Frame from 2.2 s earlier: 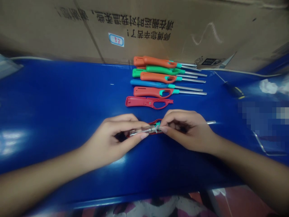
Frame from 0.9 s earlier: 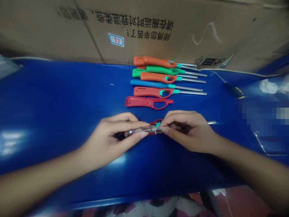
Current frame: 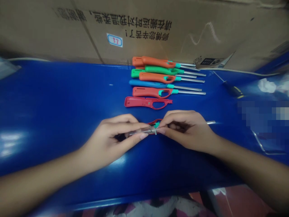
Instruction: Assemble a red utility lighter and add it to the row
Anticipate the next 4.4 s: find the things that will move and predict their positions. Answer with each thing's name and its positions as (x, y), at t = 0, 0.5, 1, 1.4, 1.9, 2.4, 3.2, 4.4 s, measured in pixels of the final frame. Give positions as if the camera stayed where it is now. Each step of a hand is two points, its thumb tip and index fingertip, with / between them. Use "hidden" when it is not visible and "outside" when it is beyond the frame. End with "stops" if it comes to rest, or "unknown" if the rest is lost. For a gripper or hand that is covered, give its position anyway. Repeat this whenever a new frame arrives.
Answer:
red utility lighter body with metal nozzle: (154, 124) (154, 128) (151, 129) (151, 129) (151, 129) (151, 128) (152, 129) (156, 126)
clear gas cartridge: (140, 131) (138, 131) (134, 133) (134, 132) (133, 133) (140, 132) (140, 132) (141, 129)
left hand: (144, 135)/(152, 127) (141, 134)/(151, 126) (138, 137)/(141, 130) (137, 136)/(145, 131) (136, 136)/(145, 130) (136, 138)/(146, 132) (135, 137)/(144, 132) (146, 147)/(160, 132)
right hand: (159, 131)/(159, 132) (163, 128)/(159, 126) (166, 138)/(155, 128) (166, 133)/(155, 124) (165, 134)/(155, 124) (165, 134)/(153, 124) (171, 129)/(159, 125) (167, 132)/(158, 126)

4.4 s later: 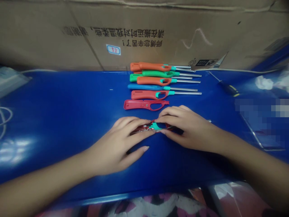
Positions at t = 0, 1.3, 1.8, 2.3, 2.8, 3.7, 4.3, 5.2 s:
left hand: (144, 146)/(156, 132) (143, 145)/(156, 131) (143, 145)/(156, 131) (143, 146)/(156, 131) (135, 136)/(140, 130) (133, 137)/(139, 130) (133, 136)/(139, 131) (135, 135)/(142, 127)
right hand: (163, 131)/(155, 126) (168, 130)/(155, 127) (167, 130)/(156, 127) (166, 130)/(156, 126) (161, 141)/(145, 130) (175, 128)/(169, 126) (169, 130)/(170, 129) (162, 130)/(163, 130)

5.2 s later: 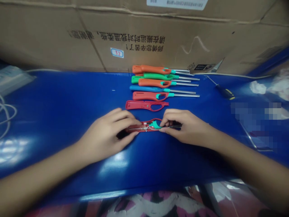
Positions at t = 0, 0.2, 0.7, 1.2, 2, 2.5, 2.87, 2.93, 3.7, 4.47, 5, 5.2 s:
red lighter cover half: (146, 105) (146, 105) (146, 105) (146, 105) (146, 105) (146, 105) (146, 106) (146, 105) (152, 110) stops
clear gas cartridge: (136, 128) (139, 128) (142, 127) (142, 128) (140, 129) (141, 129) (137, 130) (136, 130) hidden hidden hidden hidden
left hand: (137, 133)/(143, 126) (144, 140)/(157, 129) (144, 141)/(156, 131) (144, 140)/(156, 130) (142, 140)/(156, 130) (142, 140)/(156, 131) (137, 132)/(142, 127) (137, 133)/(141, 129) (137, 135)/(149, 130) (138, 136)/(148, 129) (138, 135)/(148, 129) (138, 135)/(149, 127)
right hand: (162, 129)/(163, 129) (162, 128)/(163, 129) (167, 127)/(162, 129) (167, 130)/(163, 133) (164, 130)/(161, 134) (164, 131)/(161, 135) (170, 113)/(160, 111) (170, 114)/(160, 111) (170, 116)/(169, 116) (162, 129)/(153, 119) (159, 137)/(149, 121) (167, 116)/(161, 114)

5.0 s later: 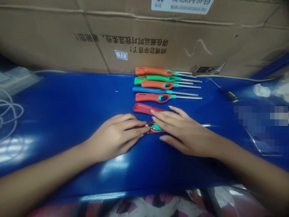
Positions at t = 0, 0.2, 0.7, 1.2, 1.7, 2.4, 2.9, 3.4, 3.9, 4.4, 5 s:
red utility lighter body with metal nozzle: (153, 128) (153, 127) (152, 128) (152, 131) (152, 129) (150, 131) (149, 130) (150, 128) (151, 131) (151, 125) (151, 119)
red lighter cover half: (151, 110) (153, 111) (155, 109) (151, 122) (150, 125) (148, 128) (148, 128) (148, 126) (150, 128) (150, 122) (150, 118)
left hand: (140, 136)/(151, 130) (141, 136)/(151, 128) (138, 131)/(149, 119) (137, 131)/(146, 119) (139, 135)/(146, 122) (138, 135)/(144, 126) (139, 136)/(143, 126) (140, 134)/(142, 124) (140, 138)/(145, 129) (139, 133)/(141, 123) (134, 127)/(138, 120)
right hand: (162, 139)/(152, 122) (170, 118)/(163, 116) (169, 117)/(170, 117) (166, 116)/(159, 113) (163, 132)/(158, 121) (159, 134)/(156, 124) (160, 134)/(154, 120) (164, 131)/(157, 126) (166, 133)/(160, 130) (168, 125)/(163, 124) (171, 122)/(167, 118)

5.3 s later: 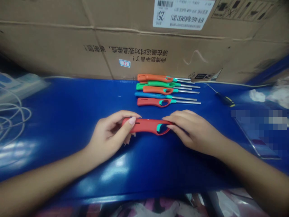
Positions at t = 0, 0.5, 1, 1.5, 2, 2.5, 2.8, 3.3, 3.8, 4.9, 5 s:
red utility lighter body with metal nozzle: (151, 126) (152, 132) (154, 136) (153, 132) (149, 122) (148, 128) (147, 128) (149, 134) (153, 127) (158, 121) (158, 120)
teal nozzle collar: hidden hidden hidden hidden (182, 114) (169, 124) (170, 126) (169, 131) (174, 121) (178, 117) (178, 117)
left hand: (136, 121)/(139, 119) (146, 139)/(149, 128) (148, 144)/(154, 133) (142, 138)/(149, 129) (141, 131)/(146, 122) (144, 135)/(148, 129) (146, 133)/(141, 142) (146, 142)/(147, 141) (144, 134)/(148, 122) (140, 128)/(142, 116) (140, 128)/(142, 117)
right hand: (171, 128)/(163, 122) (165, 139)/(154, 124) (163, 140)/(157, 133) (171, 132)/(169, 130) (176, 121)/(175, 112) (171, 127)/(167, 123) (173, 128)/(168, 124) (172, 134)/(166, 132) (174, 125)/(169, 123) (177, 120)/(181, 119) (177, 120)/(181, 119)

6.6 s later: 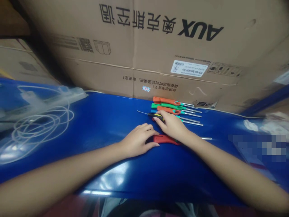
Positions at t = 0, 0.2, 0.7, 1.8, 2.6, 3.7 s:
red utility lighter body with metal nozzle: (168, 139) (169, 139) (175, 145) stops
black and yellow screwdriver: (157, 116) (162, 115) (193, 118) (200, 120) (193, 123) (194, 127)
small silver screw: (139, 114) (139, 115) (167, 134) (169, 135) (161, 139) (163, 143)
left hand: (159, 146)/(160, 136) (159, 148)/(161, 136) (164, 158)/(165, 141) (165, 149)/(167, 139) (162, 140)/(165, 139) (163, 145)/(166, 143)
right hand: (156, 118)/(156, 117) (161, 115)/(160, 114) (201, 108)/(191, 115) (207, 113)/(199, 116) (200, 117)/(192, 118) (187, 132)/(200, 120)

